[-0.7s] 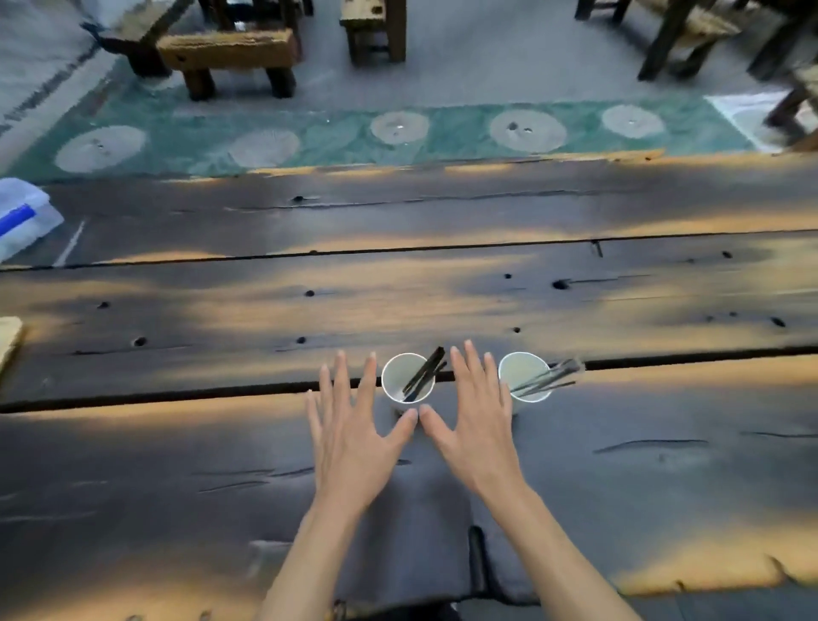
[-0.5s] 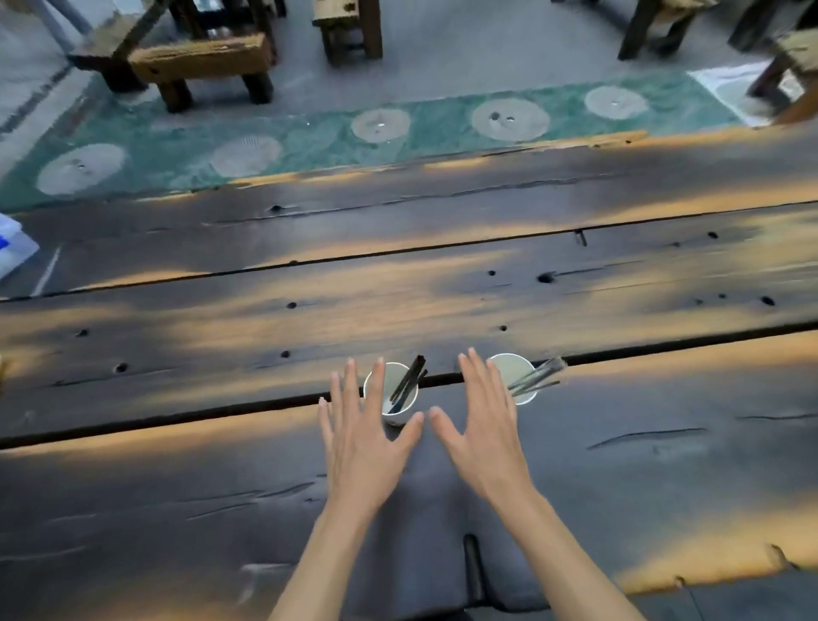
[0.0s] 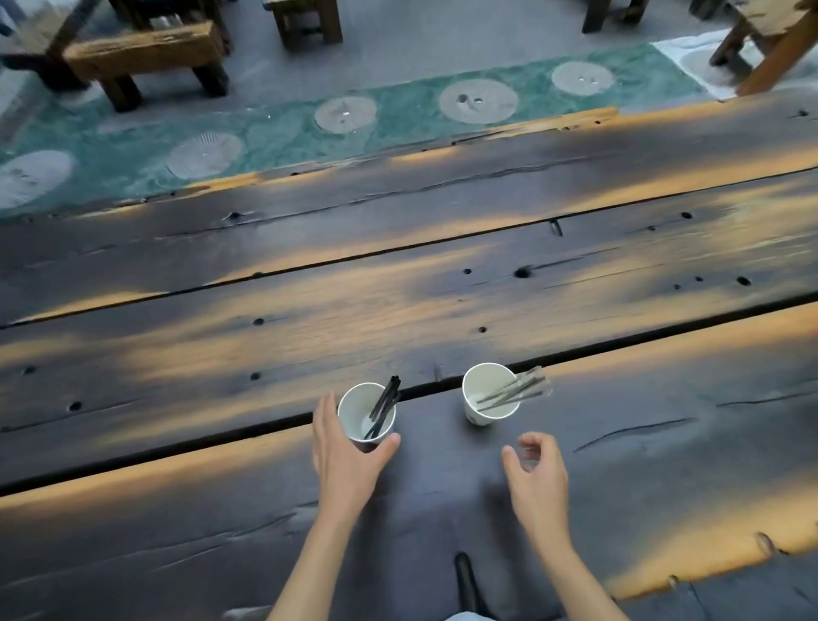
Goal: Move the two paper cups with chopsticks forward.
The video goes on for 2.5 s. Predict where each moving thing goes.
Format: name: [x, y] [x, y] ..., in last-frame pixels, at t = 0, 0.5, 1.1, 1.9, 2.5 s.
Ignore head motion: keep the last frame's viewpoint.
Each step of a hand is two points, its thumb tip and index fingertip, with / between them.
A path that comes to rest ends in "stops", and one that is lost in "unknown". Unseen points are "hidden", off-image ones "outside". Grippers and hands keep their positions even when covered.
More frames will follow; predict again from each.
paper cup with black chopsticks: [367, 415] [366, 417] [362, 390] [318, 229] [314, 213]
paper cup with plastic-wrapped chopsticks: [489, 394] [489, 392] [477, 362] [404, 202] [389, 194]
left hand: [397, 436]/[331, 394] [396, 436]/[339, 401] [393, 403]/[351, 376] [342, 236]/[308, 221] [335, 217]/[304, 208]
right hand: [506, 452]/[517, 443] [474, 424]/[504, 392] [458, 390]/[472, 367] [393, 229]/[416, 207] [380, 215]/[402, 194]

